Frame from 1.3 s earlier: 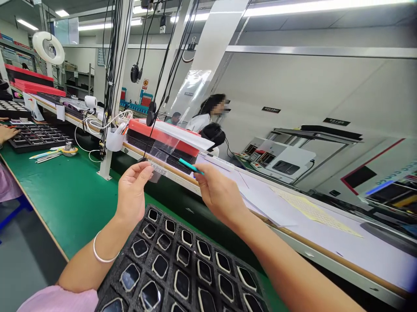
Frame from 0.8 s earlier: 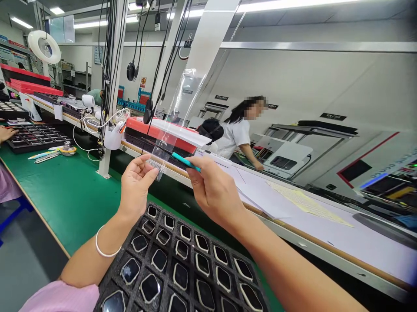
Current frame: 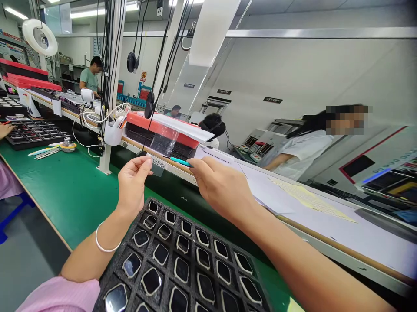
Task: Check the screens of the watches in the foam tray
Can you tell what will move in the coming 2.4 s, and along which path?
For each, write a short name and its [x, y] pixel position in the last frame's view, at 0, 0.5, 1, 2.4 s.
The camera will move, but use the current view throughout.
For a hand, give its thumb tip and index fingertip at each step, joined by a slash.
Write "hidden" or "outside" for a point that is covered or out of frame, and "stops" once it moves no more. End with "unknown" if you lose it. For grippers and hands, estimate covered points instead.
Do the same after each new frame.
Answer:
teal-handled scissors: [179, 161] [177, 161] [200, 174] [166, 184]
small clear film piece: hidden hidden [156, 173] [158, 198]
left hand: [153, 160]/[150, 158] [153, 160]/[152, 158] [149, 168]/[147, 167] [157, 196]/[154, 198]
right hand: [198, 170]/[190, 168] [200, 170]/[192, 172] [203, 187]/[200, 189] [161, 191]/[162, 196]

